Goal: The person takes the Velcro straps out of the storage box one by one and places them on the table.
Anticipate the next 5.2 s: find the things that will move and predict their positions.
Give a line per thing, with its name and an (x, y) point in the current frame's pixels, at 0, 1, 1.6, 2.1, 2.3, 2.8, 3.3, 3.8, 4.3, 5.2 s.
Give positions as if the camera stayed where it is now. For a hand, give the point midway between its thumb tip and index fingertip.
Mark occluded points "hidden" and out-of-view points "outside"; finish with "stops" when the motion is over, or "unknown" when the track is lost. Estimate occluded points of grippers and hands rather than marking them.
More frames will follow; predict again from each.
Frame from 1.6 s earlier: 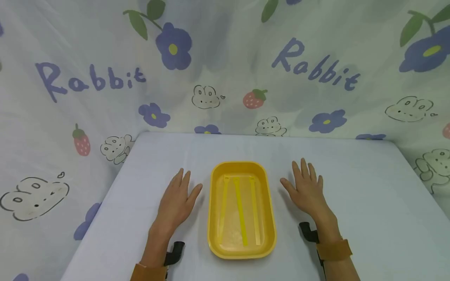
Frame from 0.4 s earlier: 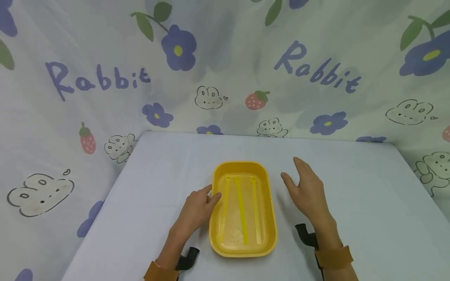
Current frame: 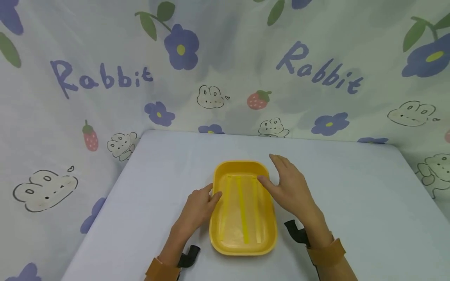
yellow Velcro strap: (257, 209) (257, 209) (257, 209) hidden hidden hidden hidden (252, 211) (258, 200) (279, 195)
right hand: (259, 167) (239, 187) (244, 189) (243, 190) (242, 190) (241, 190) (241, 189) (244, 188) (246, 177) (272, 173)

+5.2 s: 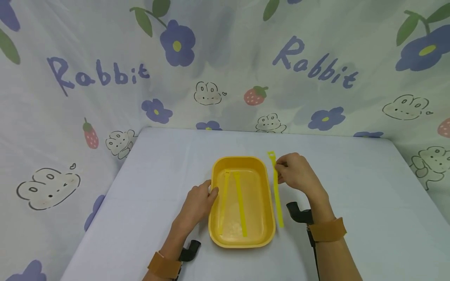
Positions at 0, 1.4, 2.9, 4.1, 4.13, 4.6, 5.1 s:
yellow Velcro strap: (276, 190) (297, 199) (304, 206) stops
right hand: (269, 168) (293, 181) (296, 190) (244, 161) (241, 161) (222, 170) (226, 186)

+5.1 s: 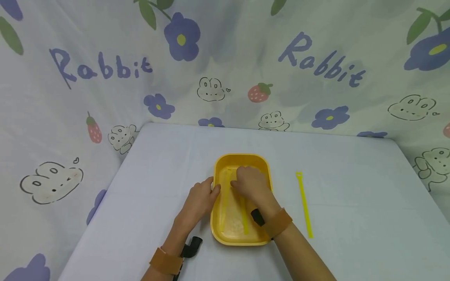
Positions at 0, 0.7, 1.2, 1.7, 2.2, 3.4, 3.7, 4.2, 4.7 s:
yellow Velcro strap: (243, 203) (242, 203) (243, 203) (245, 202) (244, 201) (261, 182) (270, 180) (279, 183) (287, 191)
right hand: (229, 184) (232, 182) (232, 181) (231, 180) (235, 180) (255, 160) (265, 160) (273, 163) (281, 172)

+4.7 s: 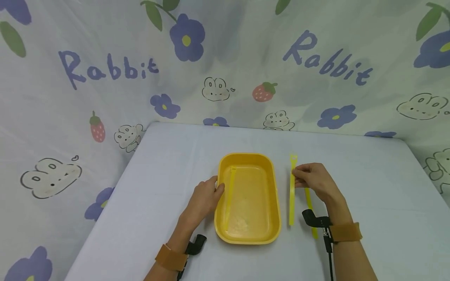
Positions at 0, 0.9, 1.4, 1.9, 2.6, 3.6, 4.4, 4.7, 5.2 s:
yellow Velcro strap: (292, 190) (292, 199) (294, 200) (294, 201) (294, 201) (289, 196) stops
right hand: (286, 171) (285, 183) (287, 186) (287, 187) (288, 187) (279, 167) (253, 164) (243, 168) (231, 176)

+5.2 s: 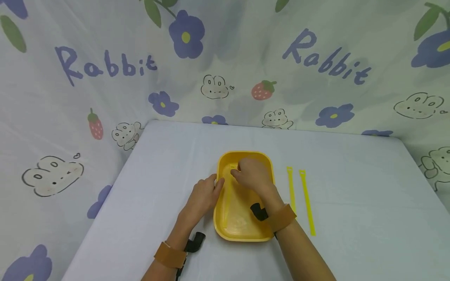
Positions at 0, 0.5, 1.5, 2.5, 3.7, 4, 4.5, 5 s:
yellow Velcro strap: (229, 197) (229, 197) (236, 198) (239, 200) (239, 192) (239, 189) (246, 184) (253, 181)
right hand: (230, 175) (222, 179) (222, 180) (224, 180) (234, 176) (235, 174) (236, 169) (244, 167)

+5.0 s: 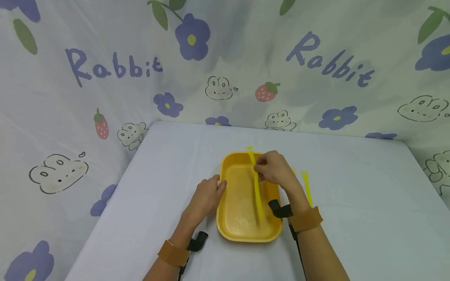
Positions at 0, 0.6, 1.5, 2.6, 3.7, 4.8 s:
yellow Velcro strap: (256, 182) (272, 183) (296, 191) (322, 202) stops
right hand: (248, 167) (264, 168) (289, 172) (316, 188) (320, 192) (321, 188)

